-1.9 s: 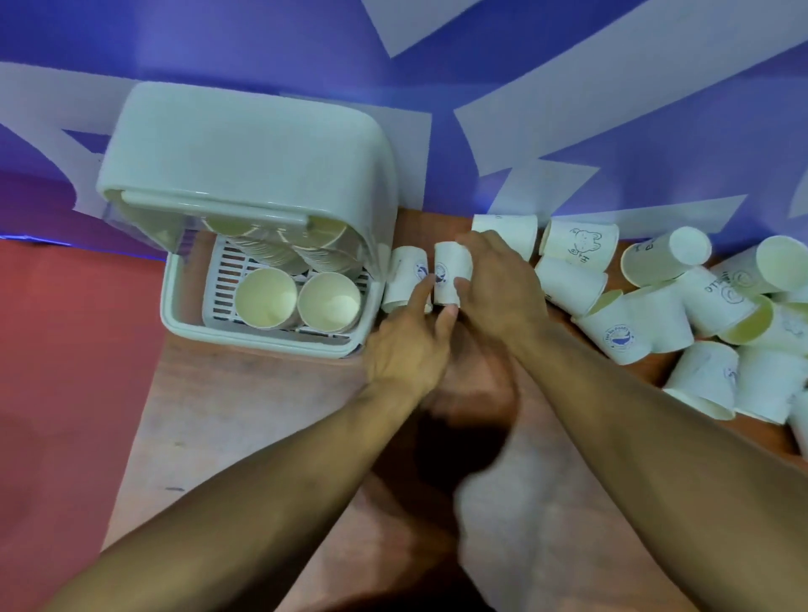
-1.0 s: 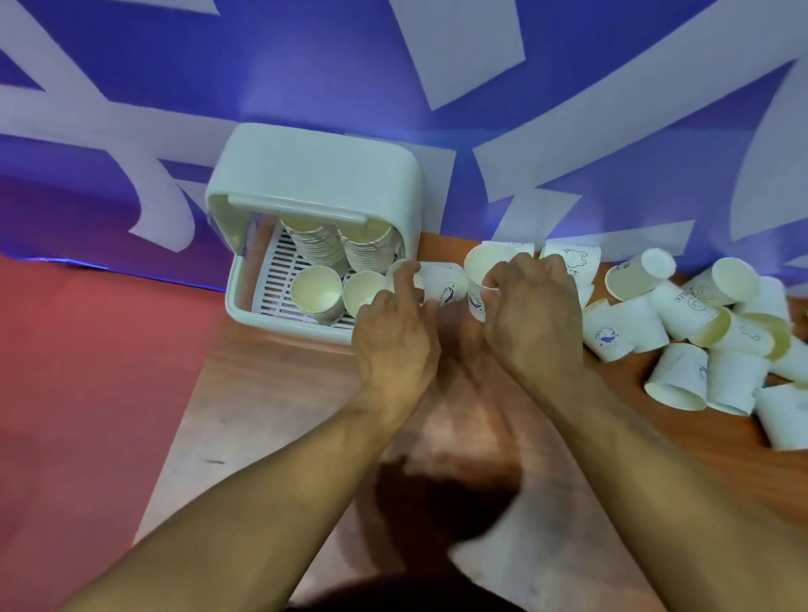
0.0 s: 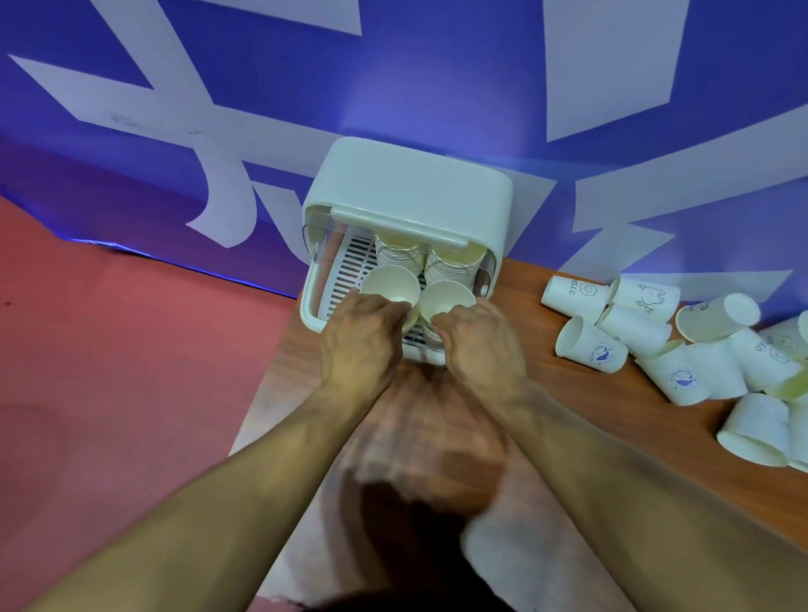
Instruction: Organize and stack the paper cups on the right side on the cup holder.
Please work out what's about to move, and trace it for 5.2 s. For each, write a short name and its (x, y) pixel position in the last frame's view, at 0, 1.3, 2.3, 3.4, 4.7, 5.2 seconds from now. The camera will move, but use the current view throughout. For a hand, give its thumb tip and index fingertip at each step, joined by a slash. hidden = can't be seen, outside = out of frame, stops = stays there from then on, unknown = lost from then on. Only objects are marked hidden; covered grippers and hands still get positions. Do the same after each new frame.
white paper cup with blue logo: (390, 289) (404, 312) (404, 312) (404, 312) hidden hidden
white paper cup with blue logo: (446, 304) (465, 321) (465, 321) hidden hidden hidden
white paper cup with blue logo: (591, 346) (607, 351) (591, 357) (379, 268) (403, 307) (403, 307)
white paper cup with blue logo: (674, 374) (668, 363) (633, 370) (447, 310) (440, 316) (440, 316)
left hand: (397, 314)/(399, 320) (612, 354)/(596, 335) (604, 353)/(588, 337) (382, 298)/(383, 301) (519, 354)/(516, 328) (605, 347)/(625, 339)
right hand: (453, 343)/(443, 342) (685, 377)/(691, 359) (663, 397)/(666, 393) (454, 335)/(446, 339) (558, 382)/(568, 351) (691, 379)/(693, 379)

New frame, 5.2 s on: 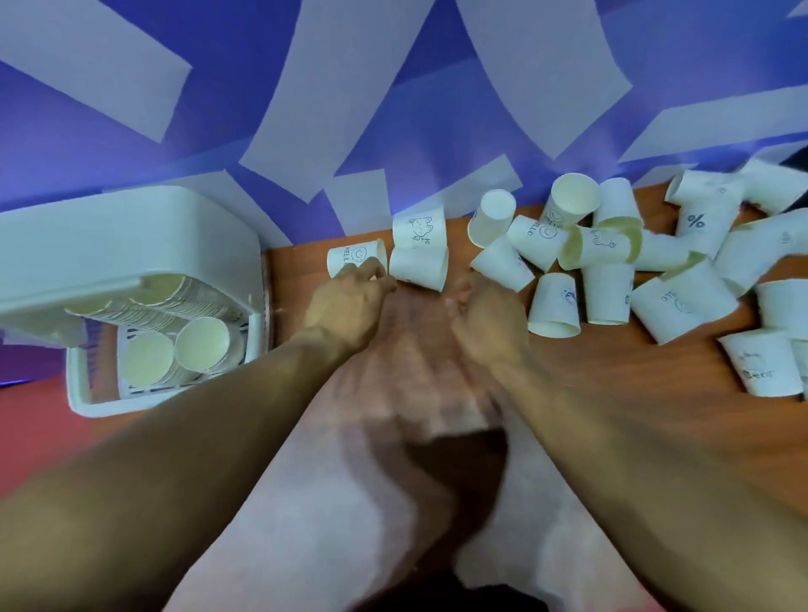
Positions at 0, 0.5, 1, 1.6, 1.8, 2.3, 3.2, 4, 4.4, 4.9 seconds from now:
white paper cup with HELLO smiley: (356, 257) (359, 255) (310, 285) (39, 355) (34, 343) (65, 345) (139, 354) (143, 361) stops
white paper cup: (418, 266) (419, 265) (376, 291) (136, 338) (138, 333) (181, 340) (196, 341) (203, 352) stops
white paper cup with blue logo: (554, 305) (554, 305) (554, 305) (554, 305) (554, 305) (554, 305) (554, 305) (554, 305) (554, 305) (561, 285)
left hand: (369, 302)/(391, 284) (362, 269)/(372, 263) (312, 305)/(306, 303) (30, 383)/(27, 388) (37, 370)/(33, 379) (74, 364)/(71, 369) (149, 373)/(155, 382) (350, 337)/(347, 310) (491, 289)/(487, 275) (512, 269)/(504, 273)
right hand: (450, 298)/(459, 294) (432, 275)/(443, 272) (380, 315)/(381, 302) (148, 374)/(145, 361) (140, 372)/(154, 360) (199, 379)/(182, 368) (189, 377)/(178, 357) (394, 327)/(402, 299) (554, 321)/(564, 305) (549, 299)/(558, 297)

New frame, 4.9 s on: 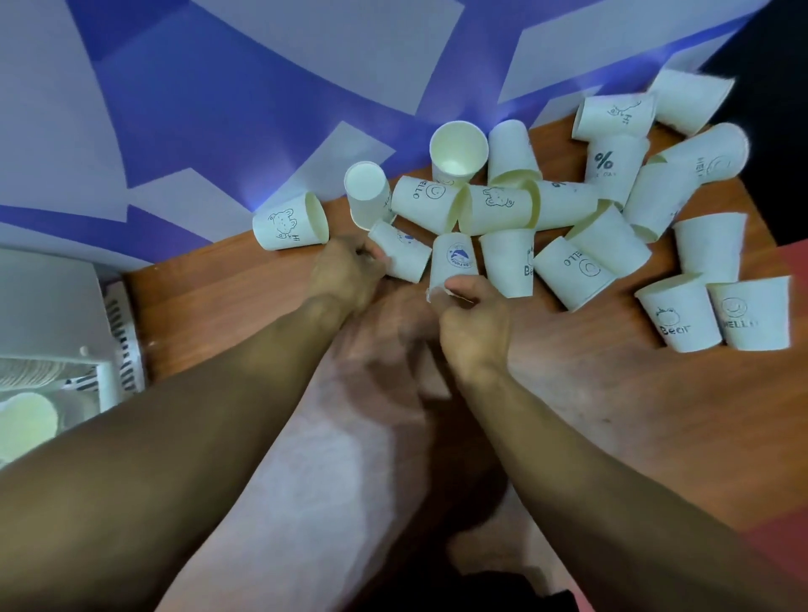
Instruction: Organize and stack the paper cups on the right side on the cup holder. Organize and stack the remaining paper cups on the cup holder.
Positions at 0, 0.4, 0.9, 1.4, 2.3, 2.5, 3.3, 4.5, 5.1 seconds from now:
white paper cup with blue logo: (399, 251) (374, 271) (65, 372) outside outside outside hidden hidden hidden
white paper cup with blue logo: (453, 265) (444, 273) (186, 362) outside (19, 420) (21, 420) hidden hidden hidden
left hand: (392, 257)/(384, 263) (352, 281)/(338, 284) (46, 433)/(48, 410) outside outside outside outside outside (805, 328)/(783, 285)
right hand: (433, 289)/(444, 285) (441, 297)/(449, 302) (171, 403)/(178, 328) outside (9, 485)/outside (18, 485)/outside outside outside outside

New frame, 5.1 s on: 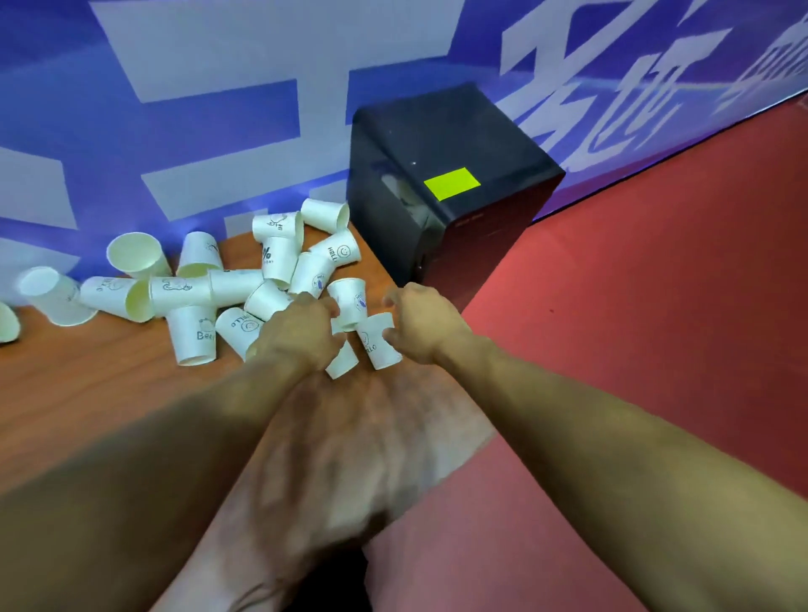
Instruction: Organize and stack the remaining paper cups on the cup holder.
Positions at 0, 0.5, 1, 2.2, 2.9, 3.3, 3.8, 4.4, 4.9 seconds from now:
white paper cup with Bear print: (341, 361) (341, 345) (320, 339) outside outside outside outside outside outside
white paper cup with HELLO smiley: (379, 341) (374, 343) (346, 326) outside outside outside outside outside outside
left hand: (346, 334)/(336, 311) (343, 334)/(328, 316) (320, 314)/(315, 315) outside outside outside outside outside outside
right hand: (388, 327)/(387, 301) (383, 333)/(370, 302) (345, 306)/(340, 292) outside outside outside outside outside outside

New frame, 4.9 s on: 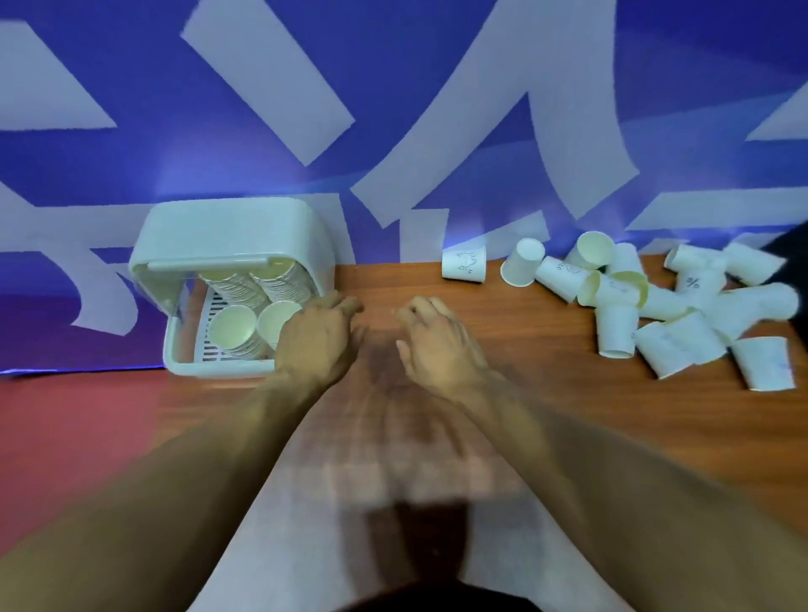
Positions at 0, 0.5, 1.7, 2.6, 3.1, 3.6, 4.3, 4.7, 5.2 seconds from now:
white paper cup with Bear print: (616, 329) (616, 329) (530, 284) (166, 300) (182, 299) (224, 317) (237, 326) stops
white paper cup with HELLO smiley: (664, 348) hidden (579, 291) (273, 292) (286, 315) (287, 316) (278, 321) stops
left hand: (365, 322)/(360, 309) (617, 325)/(608, 310) (551, 287)/(538, 288) (182, 313)/(182, 329) (199, 319)/(200, 313) (223, 353)/(246, 335) (324, 327)/(327, 312) (511, 318)/(511, 300) (589, 305)/(590, 283)
right hand: (401, 340)/(399, 319) (662, 336)/(665, 316) (597, 306)/(596, 284) (270, 319)/(255, 304) (284, 338)/(266, 326) (280, 350)/(266, 329) (358, 316)/(349, 297) (555, 326)/(550, 309) (634, 310)/(634, 282)

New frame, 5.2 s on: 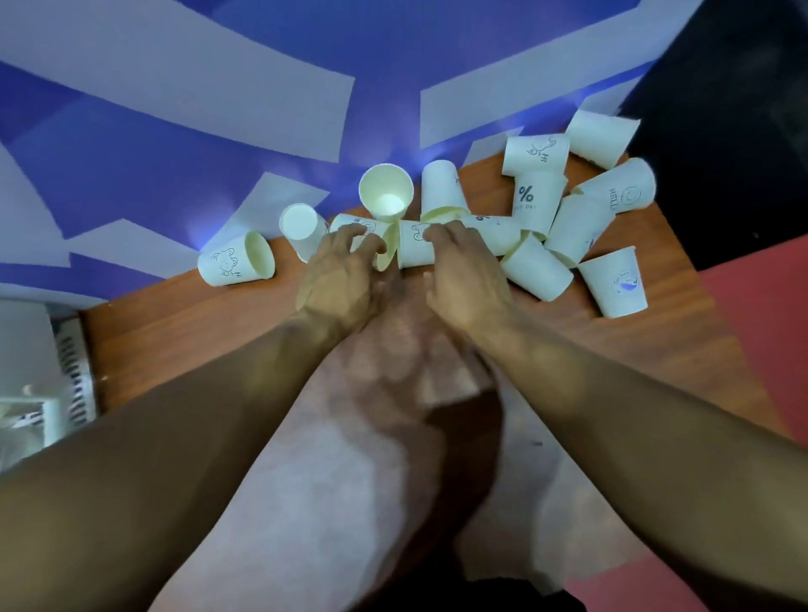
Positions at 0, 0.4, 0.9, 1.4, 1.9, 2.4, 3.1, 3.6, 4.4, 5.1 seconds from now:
white paper cup with HELLO smiley: (361, 236) (379, 259) (382, 294) (328, 315) outside outside outside outside outside hidden
white paper cup with cat drawing: (419, 244) (402, 261) (414, 325) (376, 309) outside outside outside outside outside hidden
left hand: (379, 284)/(378, 249) (364, 276)/(376, 232) (372, 301)/(389, 270) (335, 310)/(328, 306) outside outside outside outside outside unknown
right hand: (434, 274)/(430, 233) (421, 267)/(408, 225) (409, 311)/(425, 292) (384, 319)/(380, 303) outside outside outside outside outside unknown

